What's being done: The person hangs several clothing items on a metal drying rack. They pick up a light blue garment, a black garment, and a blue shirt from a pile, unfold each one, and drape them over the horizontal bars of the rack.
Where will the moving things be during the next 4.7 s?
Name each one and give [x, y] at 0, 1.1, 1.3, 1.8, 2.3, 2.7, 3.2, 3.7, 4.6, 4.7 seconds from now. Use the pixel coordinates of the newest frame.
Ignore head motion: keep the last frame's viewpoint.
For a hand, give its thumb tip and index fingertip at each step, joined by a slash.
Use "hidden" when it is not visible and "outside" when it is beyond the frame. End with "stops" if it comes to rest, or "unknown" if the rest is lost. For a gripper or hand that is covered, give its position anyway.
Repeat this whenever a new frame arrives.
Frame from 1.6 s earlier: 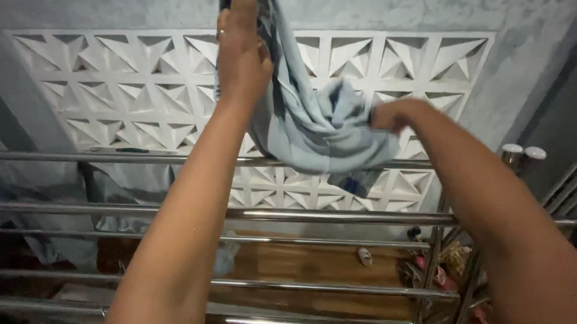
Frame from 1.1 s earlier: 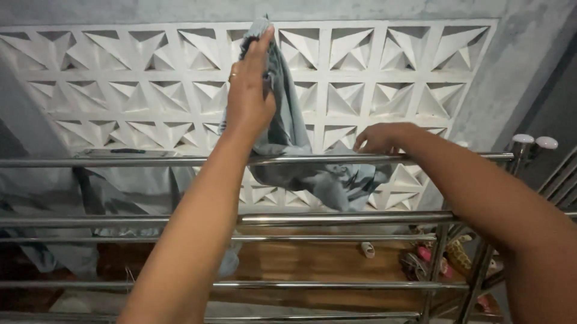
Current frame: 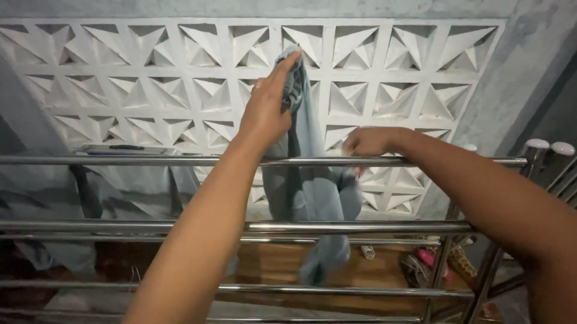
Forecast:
light blue trousers: [311, 176] [350, 179] [345, 193] [329, 190] [319, 203] [342, 188] [346, 164] [321, 205] stops
left hand: [275, 110]/[297, 52] [311, 126]/[299, 127] [283, 123]/[283, 117] [261, 131]/[291, 133] [276, 118]/[284, 110] [274, 112]/[282, 88] [268, 94]/[264, 82] [268, 142]/[261, 126] outside outside
right hand: [353, 169]/[351, 168] [374, 76]/[378, 79] [373, 142]/[395, 114] [372, 100]/[367, 88] [330, 121]/[335, 139] [412, 98]/[401, 85] [403, 65]/[396, 50] [389, 106]/[386, 95] [441, 294]/[435, 283] [417, 310]/[407, 292]

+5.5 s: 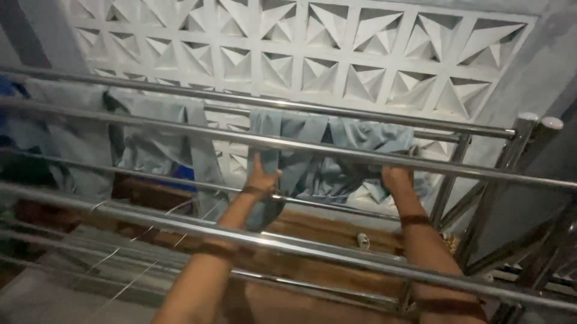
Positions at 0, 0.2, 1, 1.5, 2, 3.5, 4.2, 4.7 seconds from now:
left hand: [280, 172]/[256, 154] [276, 157]/[261, 150] [228, 117]/[223, 122] [228, 123]/[205, 103] [245, 130]/[223, 114] outside outside outside
right hand: [363, 157]/[371, 156] [377, 159]/[383, 156] [424, 147]/[425, 147] [434, 153]/[449, 140] [390, 165]/[397, 156] outside outside outside

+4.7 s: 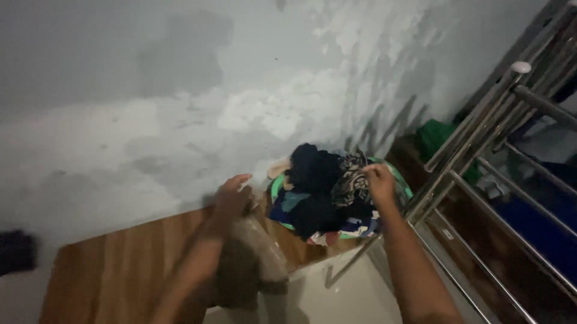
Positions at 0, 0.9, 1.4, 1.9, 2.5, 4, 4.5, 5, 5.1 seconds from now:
black garment: [316, 184] [309, 174] [318, 154] [321, 28] [312, 21] [274, 7] [437, 141] outside outside
left hand: [251, 186]/[251, 175] [249, 161]/[246, 155] [281, 146]/[280, 142] [316, 108]/[308, 88] outside [309, 39]/[324, 24] [404, 70]/[434, 63] outside outside
right hand: [370, 170]/[363, 167] [319, 155]/[322, 147] [347, 113]/[348, 112] outside outside [384, 39]/[363, 37] [475, 143]/[483, 122] outside outside

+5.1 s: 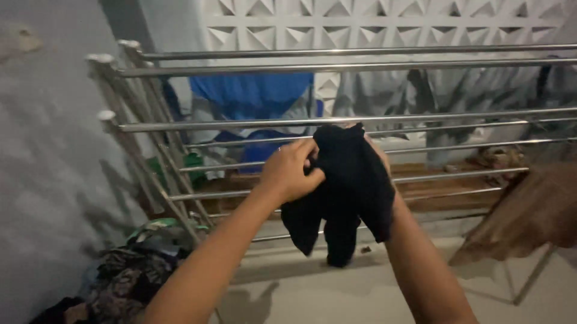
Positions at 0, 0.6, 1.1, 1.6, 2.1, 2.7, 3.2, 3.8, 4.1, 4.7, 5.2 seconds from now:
black garment: [341, 189] [350, 184] [328, 162] [330, 158] [341, 167] [339, 166] [350, 168] [332, 165] [340, 158] [339, 162] [341, 176]
left hand: [320, 173]/[315, 156] [362, 129]/[353, 111] [336, 100]/[335, 98] [339, 99]/[336, 99] [336, 104]/[333, 103] [339, 110]/[339, 103] [333, 115]/[331, 114] [337, 106]/[332, 115] [332, 102]/[331, 105] [341, 105]/[335, 116] [337, 108]/[331, 112]
right hand: [354, 160]/[353, 137] [382, 131]/[375, 123] [356, 102]/[341, 96] [348, 101]/[347, 102] [347, 110]/[348, 105] [355, 106]/[350, 101] [365, 88]/[362, 91] [350, 98]/[349, 99] [367, 94]/[363, 87] [357, 90]/[353, 87] [342, 122]/[339, 106]

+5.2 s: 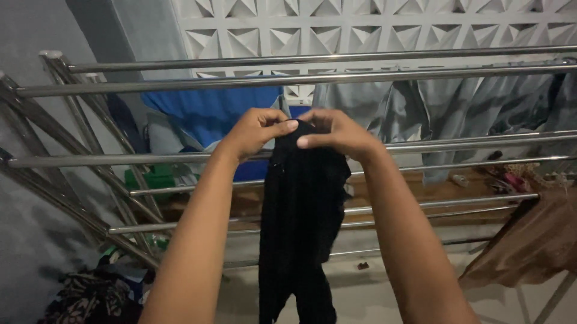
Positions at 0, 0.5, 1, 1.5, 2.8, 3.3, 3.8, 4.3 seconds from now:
black garment: [300, 212] [308, 189] [301, 208] [317, 186] [302, 206] [308, 193] [293, 210] [306, 200]
left hand: [296, 126]/[291, 130] [309, 126]/[307, 131] [302, 122]/[294, 129] [312, 125]/[306, 131] [300, 124]/[293, 131] [307, 127]/[300, 134] [298, 129]/[293, 132] [301, 122]/[299, 127]
right hand: [299, 144]/[299, 123] [342, 95]/[343, 84] [302, 144]/[297, 133] [348, 109]/[334, 100] [302, 142]/[297, 126] [347, 107]/[341, 99] [301, 139]/[299, 124] [331, 103]/[325, 98]

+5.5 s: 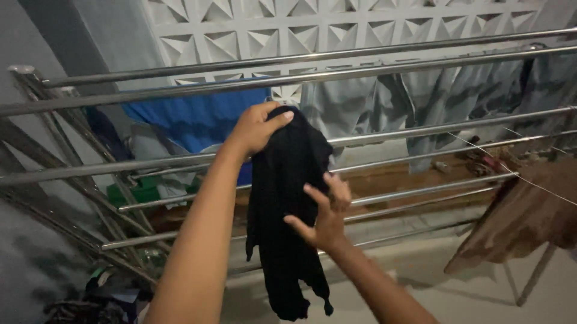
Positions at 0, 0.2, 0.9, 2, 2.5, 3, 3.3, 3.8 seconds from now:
black garment: [287, 202] [289, 210] [318, 199] [306, 195] [297, 209] [339, 247] [283, 267] [226, 228]
left hand: [296, 115]/[290, 117] [295, 115]/[289, 118] [303, 114]/[297, 119] [304, 113]/[301, 115] [317, 155]/[310, 151] [284, 250]/[250, 216] [224, 239]/[199, 221] [207, 215]/[190, 184]
right hand: [287, 215]/[307, 183] [299, 218]/[314, 201] [395, 193]/[387, 187] [379, 181]/[367, 182] [362, 154]/[353, 144] [386, 155]/[377, 156] [328, 197]/[329, 171] [284, 171]/[278, 160]

